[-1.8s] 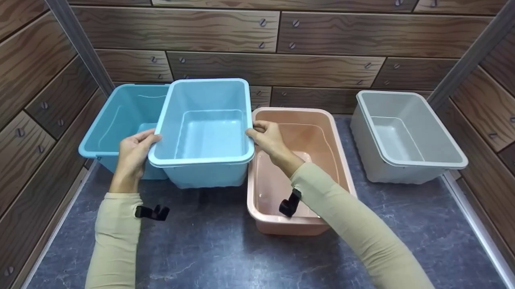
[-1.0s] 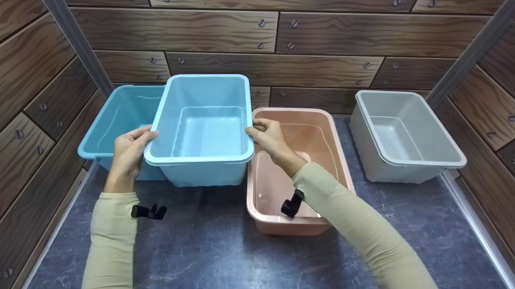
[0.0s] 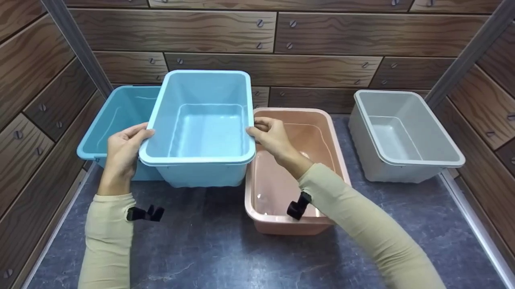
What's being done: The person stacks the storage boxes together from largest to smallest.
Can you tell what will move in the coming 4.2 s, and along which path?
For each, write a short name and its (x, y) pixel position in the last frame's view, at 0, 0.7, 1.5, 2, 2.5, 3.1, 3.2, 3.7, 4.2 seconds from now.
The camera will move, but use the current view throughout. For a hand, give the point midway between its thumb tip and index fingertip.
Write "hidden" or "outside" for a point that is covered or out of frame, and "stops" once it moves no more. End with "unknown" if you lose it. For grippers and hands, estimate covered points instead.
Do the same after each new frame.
light blue plastic storage box: (201, 128) (199, 124) (196, 123) (198, 122) (200, 121) (203, 122) (204, 122) (205, 122) (209, 121)
right hand: (256, 130) (255, 128) (253, 126) (256, 125) (259, 125) (263, 123) (264, 124) (265, 123) (271, 121)

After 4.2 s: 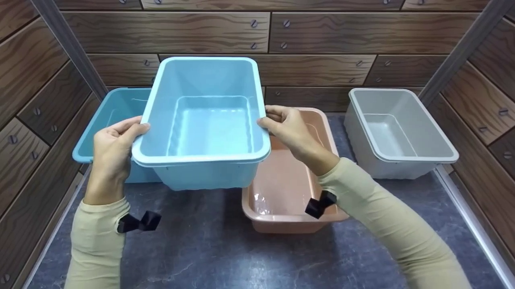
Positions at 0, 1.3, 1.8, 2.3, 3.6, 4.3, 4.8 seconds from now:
light blue plastic storage box: (205, 122) (216, 124) (223, 125) (228, 125) (240, 126) (247, 127) (252, 128)
left hand: (161, 126) (168, 128) (176, 130) (180, 131) (193, 132) (200, 133) (205, 134)
right hand: (266, 120) (277, 116) (284, 118) (290, 118) (302, 120) (308, 121) (312, 122)

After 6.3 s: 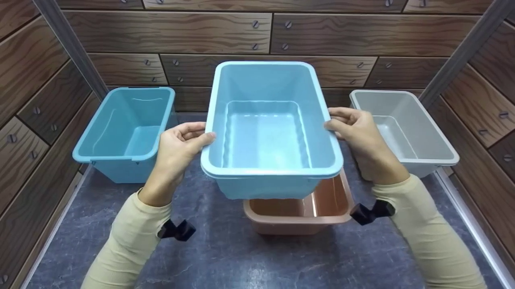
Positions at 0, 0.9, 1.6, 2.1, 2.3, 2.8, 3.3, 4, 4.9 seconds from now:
light blue plastic storage box: (268, 129) (277, 129) (286, 131) (290, 131) (292, 132) (296, 134) (298, 135) (299, 138) (299, 142)
left hand: (221, 136) (229, 136) (238, 136) (243, 137) (245, 137) (249, 138) (251, 141) (253, 143) (254, 147)
right hand: (327, 125) (336, 124) (344, 124) (347, 126) (350, 126) (354, 127) (356, 130) (355, 132) (354, 136)

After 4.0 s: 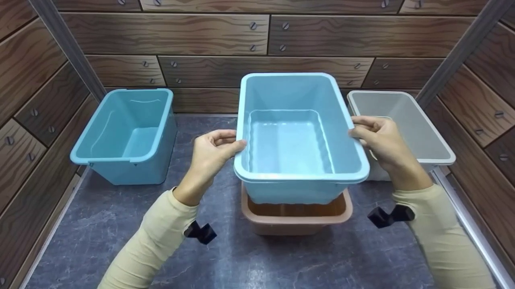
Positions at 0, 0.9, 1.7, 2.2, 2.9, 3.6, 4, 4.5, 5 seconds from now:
light blue plastic storage box: (296, 138) (296, 143) (295, 146) (295, 147) (296, 149) (294, 152) stops
left hand: (251, 144) (252, 148) (254, 152) (255, 154) (254, 156) (254, 160) (254, 161) stops
right hand: (352, 132) (351, 136) (349, 140) (348, 142) (346, 146) (345, 148) (345, 150) stops

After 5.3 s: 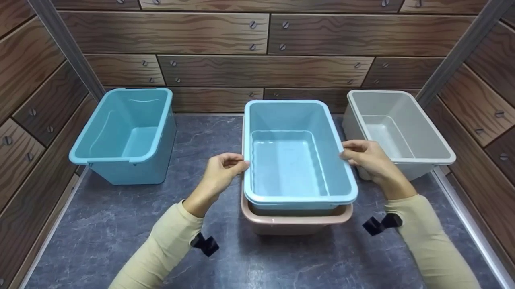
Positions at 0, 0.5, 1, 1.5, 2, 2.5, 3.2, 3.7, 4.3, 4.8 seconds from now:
right hand: (344, 154) (343, 156) (343, 157) (344, 158) (342, 159) (342, 160) (341, 161) stops

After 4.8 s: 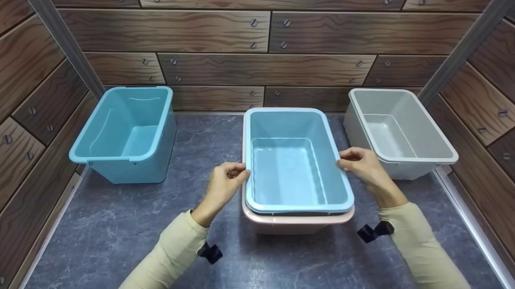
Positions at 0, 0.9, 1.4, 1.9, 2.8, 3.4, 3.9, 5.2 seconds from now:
light blue plastic storage box: (294, 161) (293, 161) (293, 161) (279, 160) (278, 159) stops
pink plastic storage box: (297, 222) (297, 222) (295, 223) (281, 221) (279, 222) stops
left hand: (256, 173) (252, 170) (251, 169) (239, 168) (237, 169) (234, 167) (234, 167) (246, 170)
right hand: (341, 163) (340, 163) (339, 162) (327, 162) (326, 162) (324, 162) (324, 162) (371, 157)

